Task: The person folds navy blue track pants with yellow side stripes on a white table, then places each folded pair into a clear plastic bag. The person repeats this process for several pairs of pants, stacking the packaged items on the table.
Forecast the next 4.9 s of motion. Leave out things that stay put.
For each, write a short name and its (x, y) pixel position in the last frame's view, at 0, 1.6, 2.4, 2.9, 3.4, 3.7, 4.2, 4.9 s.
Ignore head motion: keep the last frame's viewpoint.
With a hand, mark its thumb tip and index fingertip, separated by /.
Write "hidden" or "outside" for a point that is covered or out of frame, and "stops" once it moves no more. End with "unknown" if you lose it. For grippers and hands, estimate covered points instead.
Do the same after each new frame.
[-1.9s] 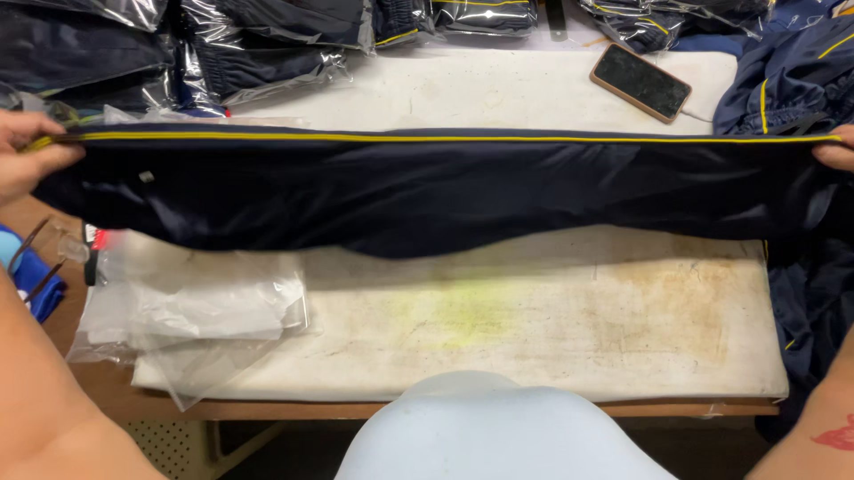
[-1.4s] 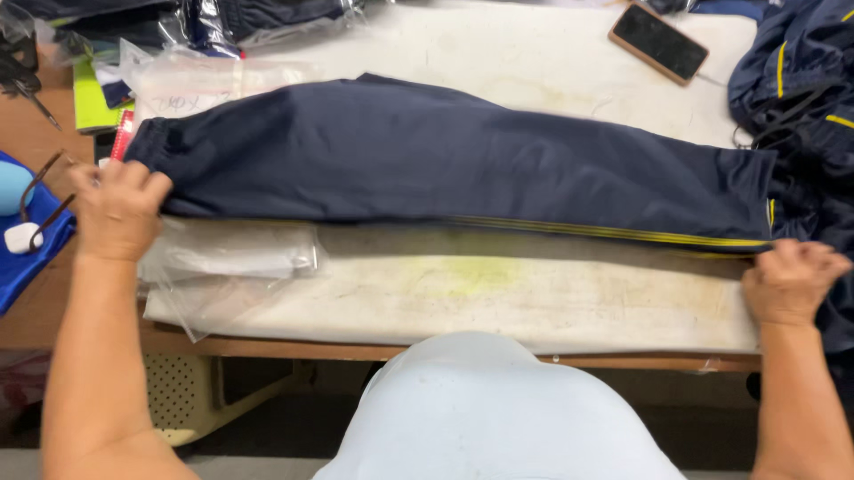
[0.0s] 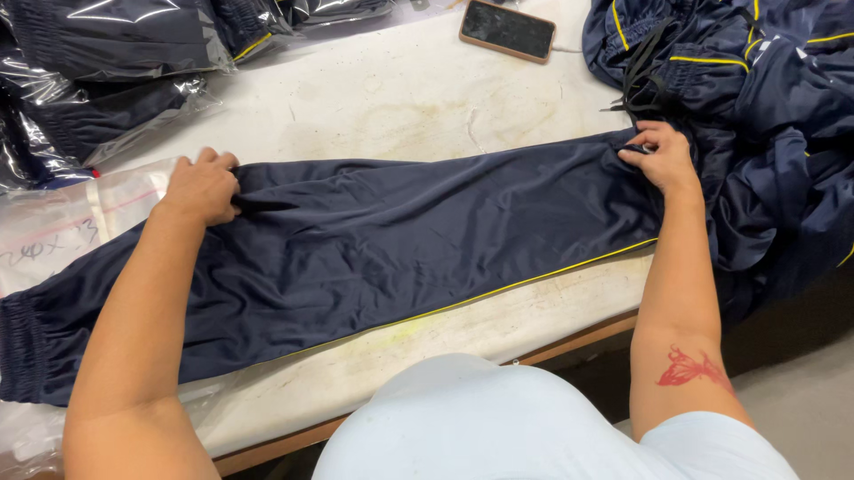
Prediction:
navy track pants with yellow stripes: (380, 253) (382, 232) (379, 242) (381, 261) (388, 248) (370, 258) (393, 246) (378, 248)
left hand: (235, 215)/(237, 199) (40, 327)/outside (241, 194)/(222, 162) (212, 284)/(224, 270) (36, 299)/(42, 285) (11, 324)/(15, 322) (51, 293)/(57, 288) (431, 235)/(433, 201)

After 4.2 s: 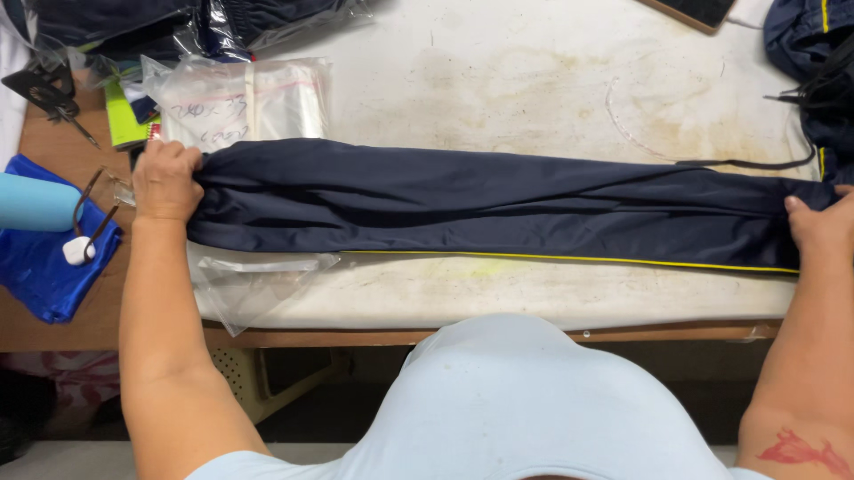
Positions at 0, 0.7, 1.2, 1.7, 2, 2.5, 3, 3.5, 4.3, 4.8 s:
navy track pants with yellow stripes: (487, 207) (468, 207) (476, 207) (484, 208) (476, 207) (481, 201) (452, 202) (436, 204) (431, 209) (431, 210)
left hand: (188, 173)/(193, 170) (531, 203)/(541, 171) (537, 202)/(543, 170) (636, 186)/(645, 182) (640, 184)/(652, 177) (673, 208)/(683, 184) (667, 189)/(671, 156) (633, 211)/(656, 176) (599, 180)/(622, 161) (610, 182)/(627, 166)
right hand: (787, 196)/(844, 184) (816, 184)/(832, 196) (835, 185)/(842, 196) (841, 176)/(851, 190) (823, 190)/(834, 200) (789, 191)/(843, 179) (695, 181)/(690, 172) (690, 176)/(714, 158) (656, 187)/(655, 168) (647, 177)/(651, 173)

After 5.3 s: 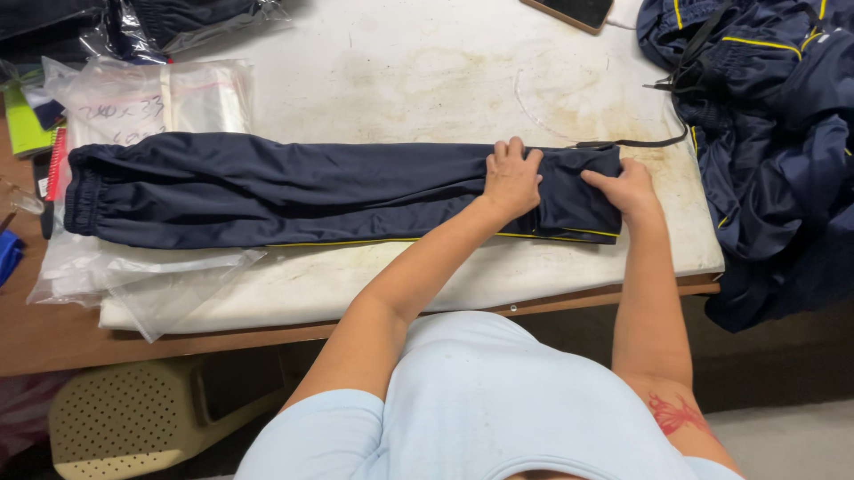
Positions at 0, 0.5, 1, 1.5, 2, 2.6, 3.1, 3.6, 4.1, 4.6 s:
navy track pants with yellow stripes: (354, 193) (315, 197) (227, 187) (400, 188) (435, 183) (433, 183) (447, 187) (390, 185) (371, 202) (372, 166)
left hand: (542, 181)/(542, 158) (503, 176)/(505, 151) (99, 180)/(75, 159) (273, 170)/(256, 181) (321, 139)/(322, 142) (403, 183)/(390, 144) (447, 196)/(441, 156) (439, 198)/(430, 161) (326, 240)/(316, 225) (344, 217)/(339, 182)
right hand: (586, 176)/(606, 173) (544, 137)/(541, 145) (364, 157)/(381, 168) (491, 173)/(505, 154) (490, 168)/(504, 136) (466, 172)/(475, 136) (525, 158)/(525, 142) (322, 181)/(330, 154) (337, 153)/(342, 145) (428, 184)/(416, 125)

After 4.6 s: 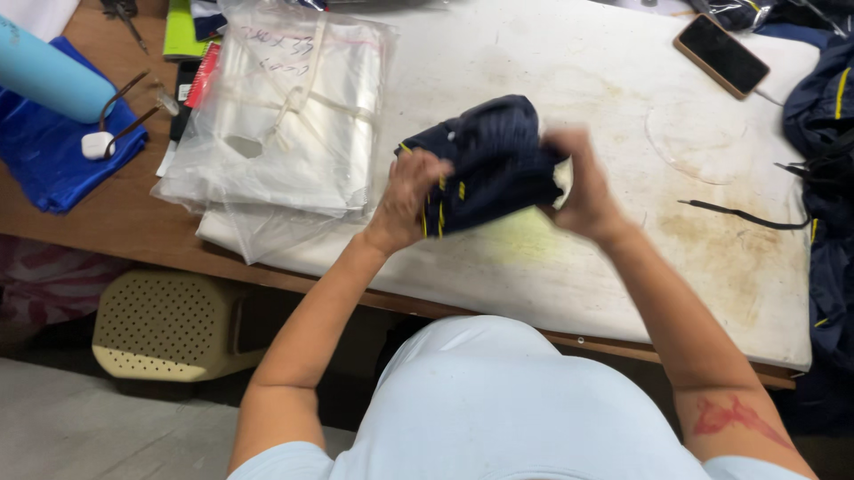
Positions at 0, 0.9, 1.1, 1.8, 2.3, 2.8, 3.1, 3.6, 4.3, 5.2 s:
navy track pants with yellow stripes: (483, 167) (455, 181) (457, 177) (517, 157) (525, 189) (522, 190) (508, 182) (492, 187) (462, 181) (451, 165)
left hand: (437, 208)/(448, 173) (462, 249)/(464, 247) (449, 254)/(461, 237) (495, 233)/(497, 215) (448, 150)/(450, 129) (469, 170)/(447, 134) (456, 145)/(435, 121) (430, 206)/(426, 211) (229, 177)/(186, 184) (205, 195)/(201, 199)
right hand: (530, 199)/(544, 140) (464, 178)/(462, 137) (487, 173)/(517, 139) (543, 133)/(546, 104) (556, 249)/(567, 262) (535, 173)/(537, 155) (549, 185)/(558, 198) (454, 169)/(451, 134) (514, 203)/(533, 209) (468, 169)/(481, 150)

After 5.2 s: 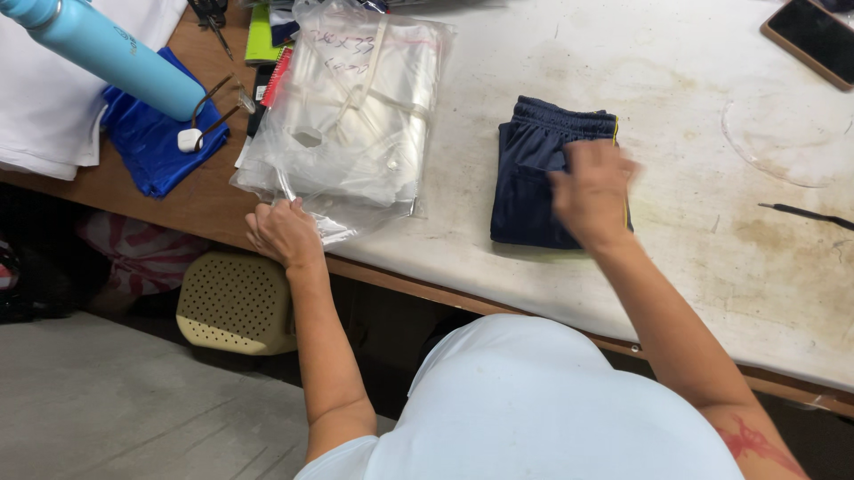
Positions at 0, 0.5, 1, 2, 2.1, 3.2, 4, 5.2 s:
navy track pants with yellow stripes: (554, 176) (554, 176) (554, 176) (573, 184) (569, 190) (751, 276) stops
clear plastic bag: (310, 211) (322, 217) (345, 219) (504, 149) (507, 146) (548, 114) (546, 115) (566, 126)
left hand: (296, 203)/(292, 207) (298, 193)/(284, 191) (376, 192)/(371, 169) (478, 210)/(499, 188) (485, 208)/(501, 181) (518, 201)/(527, 189) (509, 177)/(497, 154) (589, 203)/(594, 187)
right hand: (552, 181)/(568, 162) (348, 209)/(347, 204) (428, 273)/(414, 262) (589, 192)/(613, 195) (583, 206)/(596, 215) (579, 198)/(598, 166) (542, 190)/(540, 180) (610, 162)/(606, 180)

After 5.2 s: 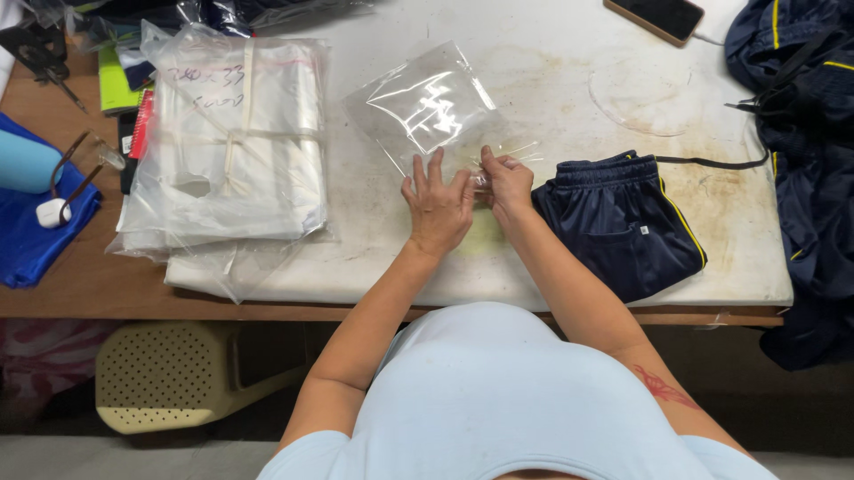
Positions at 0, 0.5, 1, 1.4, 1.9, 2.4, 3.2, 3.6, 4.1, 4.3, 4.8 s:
navy track pants with yellow stripes: (618, 224) (618, 224) (601, 230) (579, 239) (517, 207) (513, 205) (503, 175) (491, 171) (494, 199) (489, 200) (472, 166)
clear plastic bag: (434, 117) (444, 109) (435, 111) (436, 109) (428, 89) (420, 87) (386, 77) (389, 72) (437, 79) (441, 81) (404, 89)
left hand: (472, 188)/(473, 171) (462, 175)/(448, 147) (463, 188)/(441, 167) (444, 197)/(448, 157) (427, 197)/(454, 150) (433, 198)/(455, 149) (413, 185)/(424, 151) (412, 184)/(398, 149) (418, 174)/(413, 165) (419, 184)/(409, 171) (417, 190)/(416, 180)
right hand: (485, 143)/(487, 161) (485, 147)/(485, 165) (634, 167)/(654, 179) (600, 194)/(595, 182) (503, 157)/(513, 144) (497, 153)/(516, 133) (449, 202)/(426, 158) (443, 181)/(439, 135) (499, 153)/(524, 142) (455, 228)/(459, 180) (425, 206)/(412, 157)

